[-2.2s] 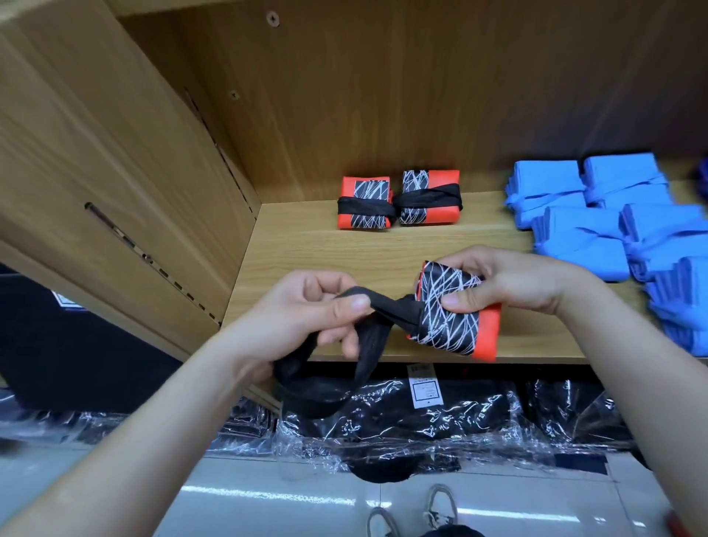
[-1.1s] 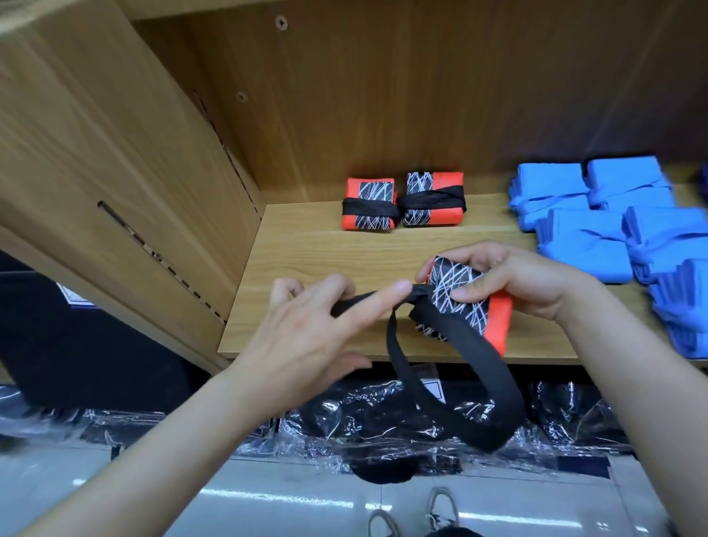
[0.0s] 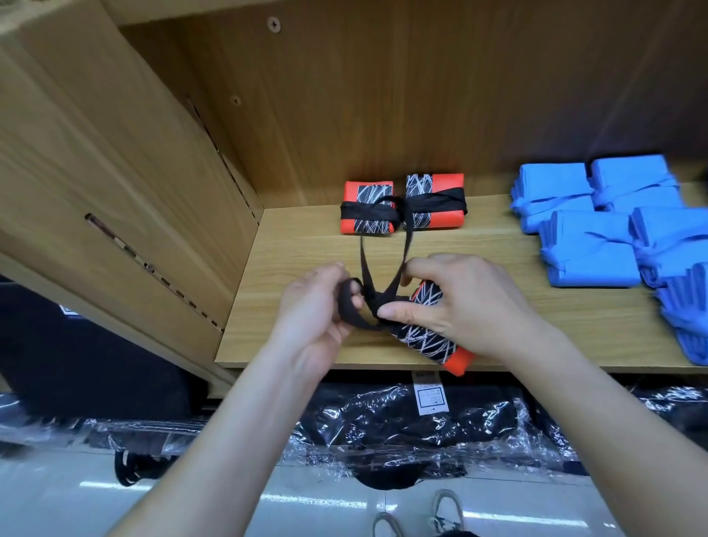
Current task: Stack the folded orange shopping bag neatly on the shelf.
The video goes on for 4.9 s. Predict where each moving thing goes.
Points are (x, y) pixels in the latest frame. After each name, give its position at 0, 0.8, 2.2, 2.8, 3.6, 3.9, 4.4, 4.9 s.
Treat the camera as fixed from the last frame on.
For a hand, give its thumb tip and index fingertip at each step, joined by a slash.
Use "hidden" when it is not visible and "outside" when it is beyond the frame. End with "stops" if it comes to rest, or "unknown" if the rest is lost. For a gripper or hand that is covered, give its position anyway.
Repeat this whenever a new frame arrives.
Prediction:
orange shopping bag with black handles: (431, 330) (472, 336) (464, 344) (475, 351) (427, 322) (421, 343) (447, 347) (443, 316)
left hand: (352, 269)/(348, 263) (385, 318)/(379, 332) (308, 290)/(339, 242) (373, 320)/(396, 291) (384, 287)/(371, 326) (388, 286)/(379, 322) (358, 287)/(344, 265) (377, 254)/(367, 300)
right hand: (380, 308)/(406, 285) (404, 316)/(411, 322) (396, 321)/(438, 328) (400, 340)/(424, 345) (401, 346)/(382, 280) (380, 312)/(373, 302) (413, 300)/(411, 313) (412, 274)/(396, 244)

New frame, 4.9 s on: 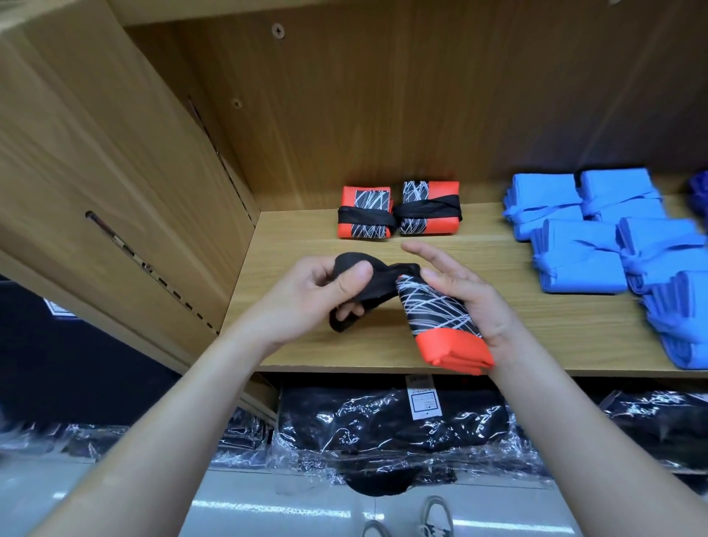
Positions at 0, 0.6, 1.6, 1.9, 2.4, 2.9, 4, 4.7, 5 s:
orange shopping bag with black handles: (442, 319) (433, 317) (411, 306) (398, 301) (407, 289) (406, 303) (415, 263) (415, 291) (406, 314)
left hand: (380, 257)/(367, 303) (373, 298)/(371, 259) (395, 334)/(384, 282) (374, 325)/(364, 277) (392, 324)/(379, 286) (389, 315)/(379, 295) (398, 284)/(401, 282) (395, 282)/(382, 266) (417, 288)/(406, 270)
right hand: (413, 277)/(396, 248) (420, 279)/(408, 274) (406, 261)/(407, 265) (390, 297)/(391, 259) (398, 289)/(411, 247) (392, 307)/(408, 270) (410, 259)/(427, 231) (413, 265)/(413, 246) (410, 276)/(383, 244)

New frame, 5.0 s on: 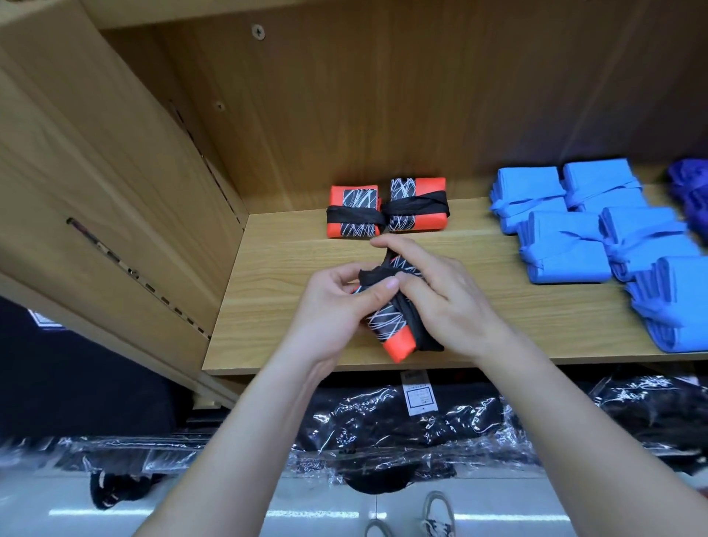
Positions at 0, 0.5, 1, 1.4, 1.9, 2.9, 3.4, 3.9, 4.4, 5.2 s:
orange shopping bag with black handles: (396, 310) (395, 283) (394, 302) (380, 300) (375, 276) (388, 287) (387, 286) (383, 319) (423, 265) (426, 241)
left hand: (406, 284)/(395, 267) (385, 297)/(362, 252) (394, 305)/(393, 295) (379, 290)/(377, 308) (405, 284)/(375, 248) (397, 275)/(382, 260) (402, 278)/(397, 254) (403, 283)/(395, 256) (407, 254)/(408, 235) (426, 250)/(408, 227)
right hand: (399, 272)/(371, 241) (403, 299)/(402, 268) (396, 303)/(388, 292) (375, 292)/(380, 246) (389, 280)/(408, 223) (405, 297)/(401, 272) (397, 293)/(394, 266) (382, 306)/(380, 267) (429, 260)/(440, 235) (433, 230)/(450, 217)

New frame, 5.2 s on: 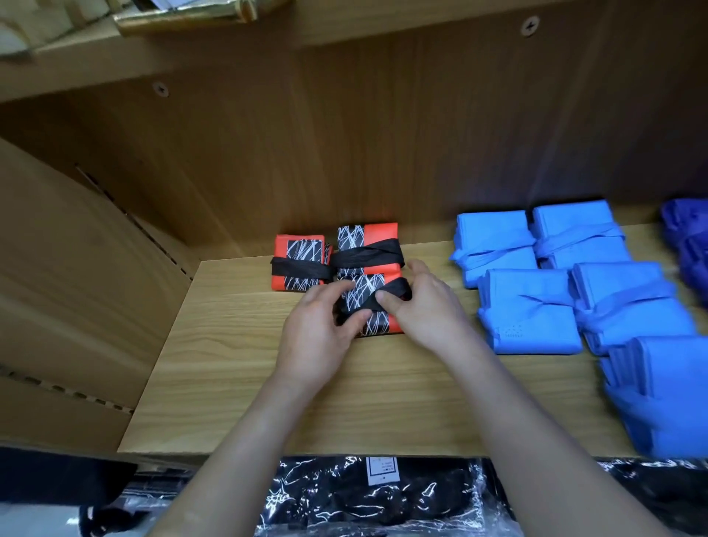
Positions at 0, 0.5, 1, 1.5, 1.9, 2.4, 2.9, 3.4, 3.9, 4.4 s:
left hand: (370, 311)/(353, 282) (357, 321)/(354, 293) (439, 458)/(466, 465) outside outside outside outside outside outside outside
right hand: (379, 288)/(403, 269) (430, 312)/(427, 286) outside outside outside outside outside outside outside unknown

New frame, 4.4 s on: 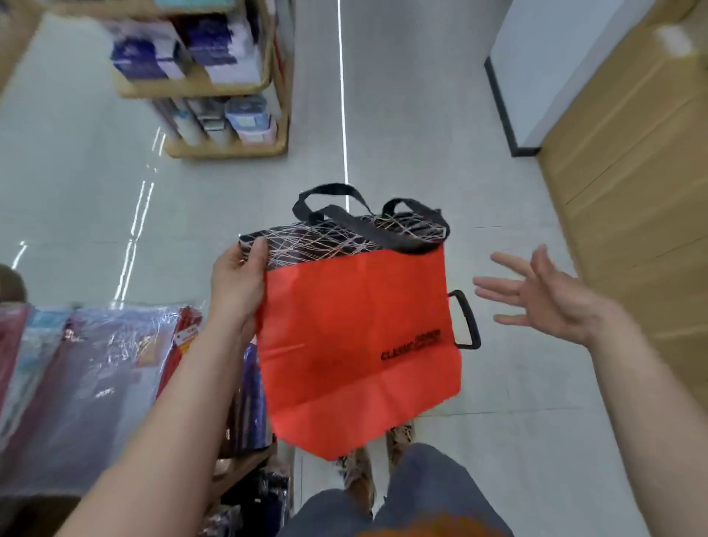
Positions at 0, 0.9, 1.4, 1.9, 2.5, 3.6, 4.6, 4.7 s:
orange shopping bag with black handles: (356, 327) (384, 262) (321, 420) outside hidden hidden hidden hidden
left hand: (263, 237)/(272, 248) (388, 368)/(348, 304) outside unknown
right hand: (532, 247)/(488, 251) (417, 272)/(396, 256) (343, 275)/(335, 245) outside unknown

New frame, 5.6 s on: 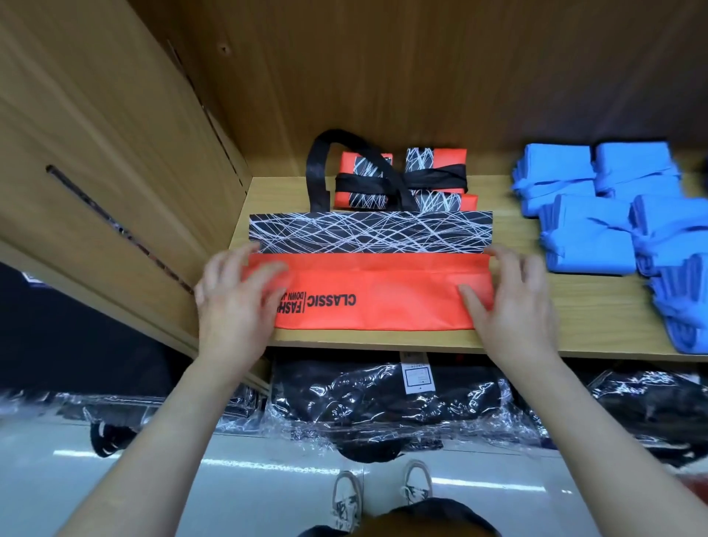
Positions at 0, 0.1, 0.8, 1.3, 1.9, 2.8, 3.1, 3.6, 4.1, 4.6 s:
orange shopping bag with black handles: (371, 275) (372, 276) (375, 283) (368, 281) (366, 275) (356, 300) (366, 322) (360, 291) (364, 273) (358, 287)
left hand: (279, 289)/(283, 266) (278, 306)/(304, 284) (281, 294)/(272, 291) (289, 280)/(251, 257) (302, 286)/(283, 236) (316, 271)/(306, 257) (298, 331)/(328, 281) (354, 336)/(355, 309) (341, 305)/(322, 267) (357, 368)/(349, 324)
right hand: (466, 285)/(487, 254) (470, 297)/(445, 270) (471, 304)/(464, 300) (451, 273)/(487, 252) (452, 254)/(468, 196) (358, 271)/(366, 212) (361, 283)/(366, 223) (397, 359)/(368, 320) (370, 302)/(393, 302) (359, 292)/(385, 258)

